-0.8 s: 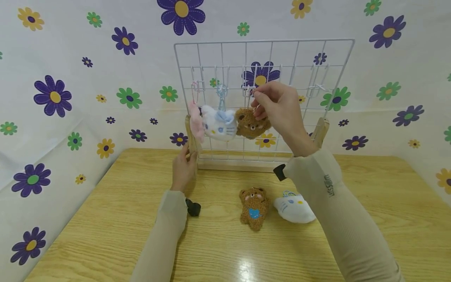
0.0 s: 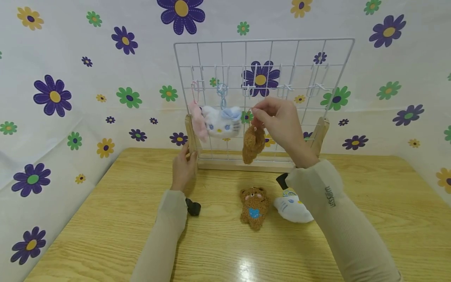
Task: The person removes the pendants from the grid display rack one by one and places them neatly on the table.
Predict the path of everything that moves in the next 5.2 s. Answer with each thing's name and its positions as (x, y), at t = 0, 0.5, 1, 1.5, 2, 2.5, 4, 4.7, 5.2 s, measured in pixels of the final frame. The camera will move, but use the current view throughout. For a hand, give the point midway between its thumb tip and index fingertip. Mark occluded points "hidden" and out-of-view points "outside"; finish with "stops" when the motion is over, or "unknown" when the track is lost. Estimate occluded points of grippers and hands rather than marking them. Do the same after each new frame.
brown bear plush pendant: (253, 144) (249, 152) (247, 161) (240, 172) (235, 183) (231, 197) (228, 204) stops
right hand: (253, 112) (252, 119) (249, 127) (244, 137) (236, 148) (230, 160) (236, 160) (247, 136) (246, 126)

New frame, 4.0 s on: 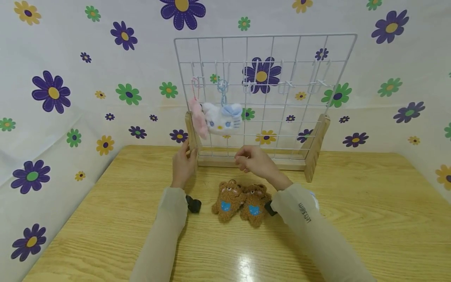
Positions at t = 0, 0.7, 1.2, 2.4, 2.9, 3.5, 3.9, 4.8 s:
right hand: (237, 158) (248, 134) (247, 123) (237, 101) (230, 95) (227, 97) (225, 95) (222, 93)

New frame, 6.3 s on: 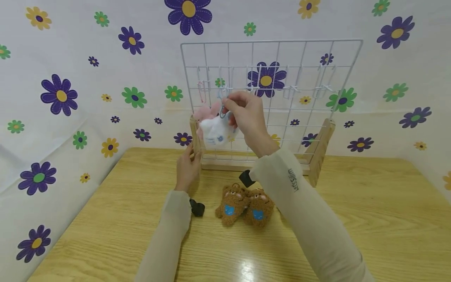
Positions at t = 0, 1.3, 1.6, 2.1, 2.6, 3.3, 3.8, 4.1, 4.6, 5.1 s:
white Hello Kitty plush pendant: (216, 131) (218, 147) (218, 152) (216, 163) (212, 173) (210, 182) (199, 191) (203, 189) (205, 191) (205, 197)
right hand: (224, 102) (224, 118) (224, 124) (221, 136) (218, 147) (217, 159) (210, 172) (215, 172) (216, 180) (218, 186)

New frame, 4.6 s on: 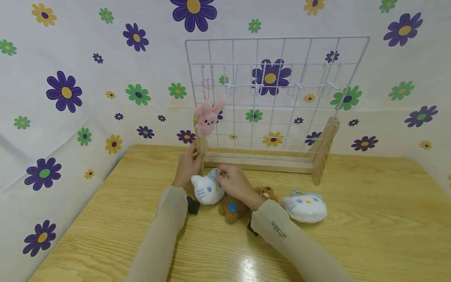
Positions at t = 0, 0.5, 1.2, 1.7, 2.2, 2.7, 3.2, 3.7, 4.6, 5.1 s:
brown bear plush pendant: (266, 194) (266, 194) (266, 194) (280, 198) (295, 198) hidden hidden hidden (301, 194) (301, 194)
white Hello Kitty plush pendant: (208, 189) (209, 195) (206, 195) (221, 197) (236, 196) stops
white Hello Kitty plush pendant: (305, 208) (305, 208) (305, 208) (314, 209) (332, 214) (336, 214) stops
right hand: (219, 177) (221, 184) (213, 196) (229, 197) (240, 197) (239, 159) (241, 139) (237, 128) (231, 115) (222, 107)

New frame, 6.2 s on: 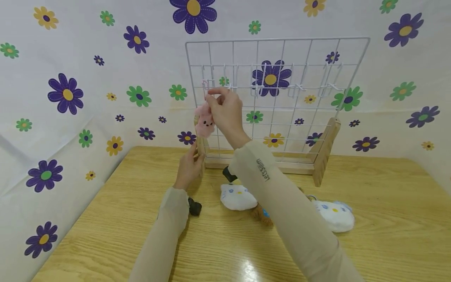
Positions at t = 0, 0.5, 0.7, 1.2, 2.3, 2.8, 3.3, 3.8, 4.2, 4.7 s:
pink bunny plush pendant: (204, 121) (203, 124) (203, 126) (202, 136) (205, 156) (208, 165) (206, 174) (209, 182) (210, 190) (212, 188)
right hand: (209, 95) (206, 96) (204, 95) (203, 102) (206, 126) (208, 137) (207, 148) (208, 158) (209, 170) (213, 169)

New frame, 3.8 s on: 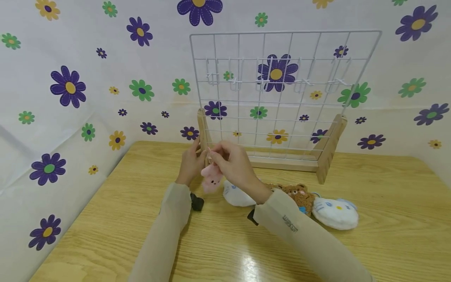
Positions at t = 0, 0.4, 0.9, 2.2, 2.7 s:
right hand: (212, 154) (212, 166) (216, 165) (237, 160) (263, 157)

